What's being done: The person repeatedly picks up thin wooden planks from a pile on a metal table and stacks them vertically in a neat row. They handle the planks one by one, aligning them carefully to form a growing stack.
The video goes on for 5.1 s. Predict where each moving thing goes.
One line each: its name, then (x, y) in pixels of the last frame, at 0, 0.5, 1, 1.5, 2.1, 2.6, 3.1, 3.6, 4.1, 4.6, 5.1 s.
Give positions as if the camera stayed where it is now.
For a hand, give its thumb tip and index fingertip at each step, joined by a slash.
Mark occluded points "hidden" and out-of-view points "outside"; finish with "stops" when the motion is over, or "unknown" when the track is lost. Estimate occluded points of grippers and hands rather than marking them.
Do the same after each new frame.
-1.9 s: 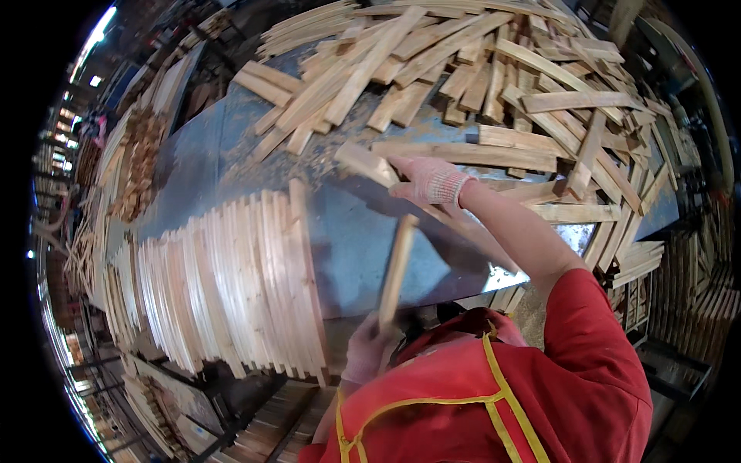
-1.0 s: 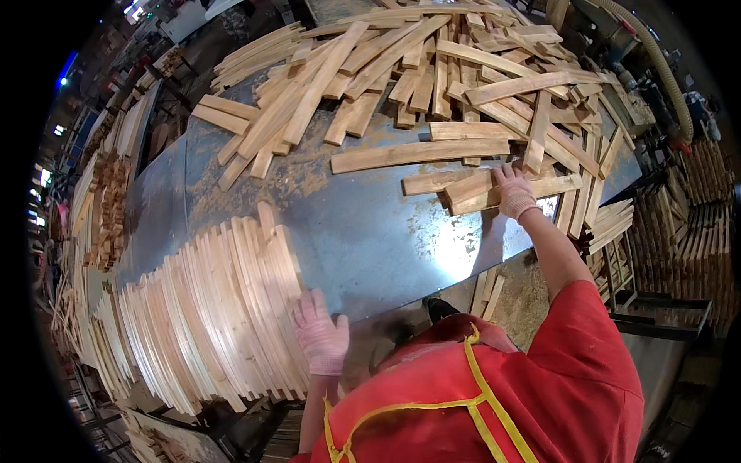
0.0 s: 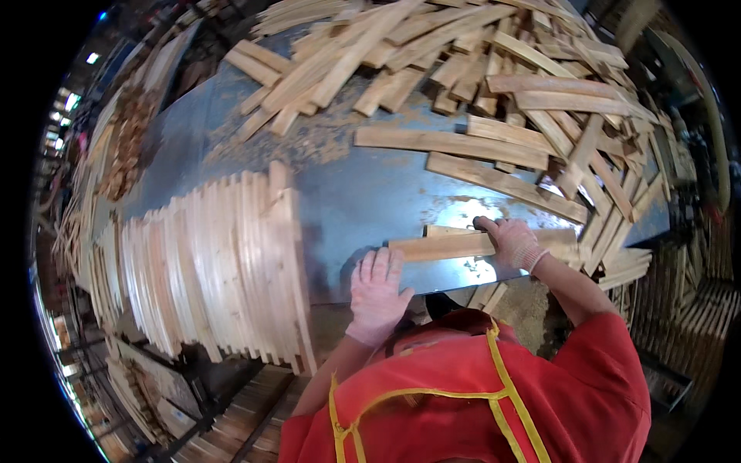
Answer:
tan wooden plank: (475, 244) (320, 261) (302, 264) (302, 264) hidden hidden hidden hidden hidden hidden hidden
pale wooden plank: (498, 235) (332, 253) (312, 263) (312, 263) hidden hidden hidden hidden hidden hidden hidden
knotty wooden plank: (506, 185) (506, 185) (513, 187) (363, 208) (281, 262) (303, 203) (316, 263) (316, 263) (316, 263) hidden hidden
long pale wooden plank: (452, 144) (452, 144) (452, 144) (452, 148) (330, 242) (317, 255) (305, 269) (305, 269) hidden hidden hidden
yellowish wooden plank: hidden hidden (474, 127) (474, 127) (474, 127) (474, 127) (474, 127) (500, 211) (436, 185) (336, 228) (336, 235)
tan wooden plank: hidden hidden hidden hidden hidden (486, 53) (429, 63) (411, 173) (329, 249) (320, 266) (320, 266)
pale wooden plank: hidden hidden hidden hidden hidden (569, 90) (569, 90) (569, 90) (569, 90) (475, 79) (403, 212)
left hand: (410, 291)/(397, 254) (370, 322)/(336, 294) (359, 315)/(337, 283) (370, 252)/(378, 250) (283, 295)/(305, 282) (303, 280)/(301, 263) (391, 287)/(382, 270) (398, 289)/(382, 266) (345, 284)/(319, 263) (375, 297)/(348, 272) (360, 299)/(356, 278)
right hand: (487, 259)/(481, 222) (337, 265)/(356, 252) (506, 195)/(515, 184) (422, 158)/(419, 130) (320, 246)/(338, 235) (337, 330)/(324, 316) (465, 79)/(476, 52) (441, 214)/(454, 189) (461, 217)/(467, 192) (435, 113)/(456, 91) (411, 229)/(419, 198)

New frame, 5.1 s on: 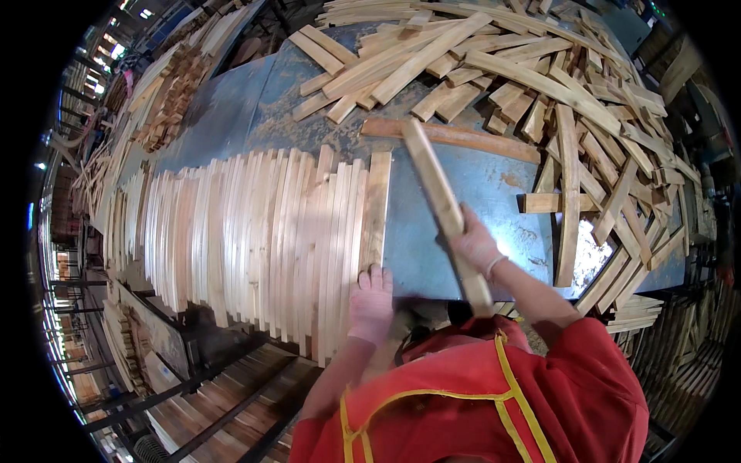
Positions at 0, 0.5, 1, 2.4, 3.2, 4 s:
reddish wooden plank: (452, 137) (452, 137) (452, 137) (452, 137) (437, 126) (409, 239)
yellowish wooden plank: (374, 226) (366, 235) (363, 240) hidden hidden hidden
pale wooden plank: (446, 214) (374, 250) (373, 248) hidden hidden hidden
tan wooden plank: (567, 191) (567, 191) (541, 184) (443, 243) (408, 220) hidden
long pale wooden plank: (544, 90) (544, 90) (544, 90) (392, 225) (400, 214) hidden
left hand: (382, 293)/(383, 272) (377, 291)/(364, 265) (451, 289)/(441, 255) (408, 269)/(395, 252) (413, 266)/(391, 232) (411, 267)/(392, 240)
right hand: (446, 235)/(458, 207) (405, 264)/(404, 246) (520, 182)/(527, 166) (471, 312)/(480, 269) (474, 143)/(478, 125) (416, 289)/(419, 281)

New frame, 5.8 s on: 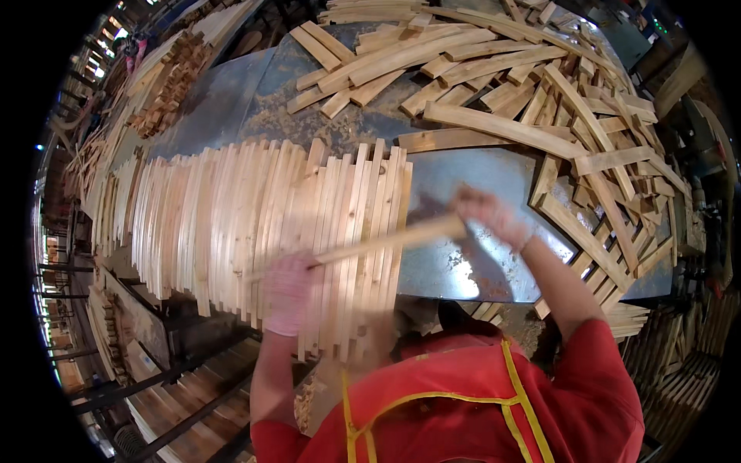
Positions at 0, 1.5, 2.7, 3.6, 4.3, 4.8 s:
left hand: (311, 275)/(306, 255) (417, 307)/(396, 279) (261, 285)/(253, 290) (289, 351)/(282, 350) (300, 349)/(300, 343) (309, 298)/(289, 278)
right hand: (459, 214)/(457, 195) (423, 199)/(429, 186) (405, 291)/(414, 249) (485, 189)/(485, 179) (430, 254)/(436, 230) (489, 185)/(494, 171)

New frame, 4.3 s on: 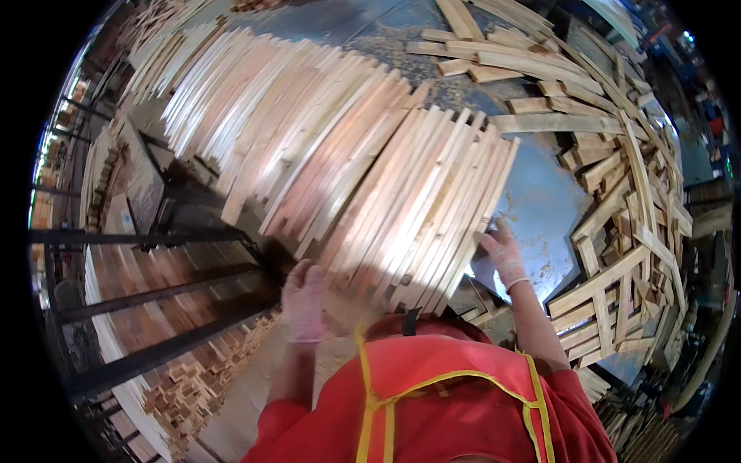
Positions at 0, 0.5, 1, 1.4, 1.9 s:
brownish wooden plank: hidden (368, 166) (267, 128) (271, 141) (271, 141)
bunch of aligned planks: (423, 208) (423, 208) (423, 208) (431, 207) (455, 211)
left hand: (315, 265)/(313, 260) (354, 217)/(338, 191) (252, 165)/(244, 157) (329, 238)/(311, 207) (395, 273)/(382, 253)
right hand: (478, 235)/(488, 218) (545, 206)/(551, 197) (508, 241)/(514, 229) (458, 244)/(475, 235) (495, 203)/(503, 183)

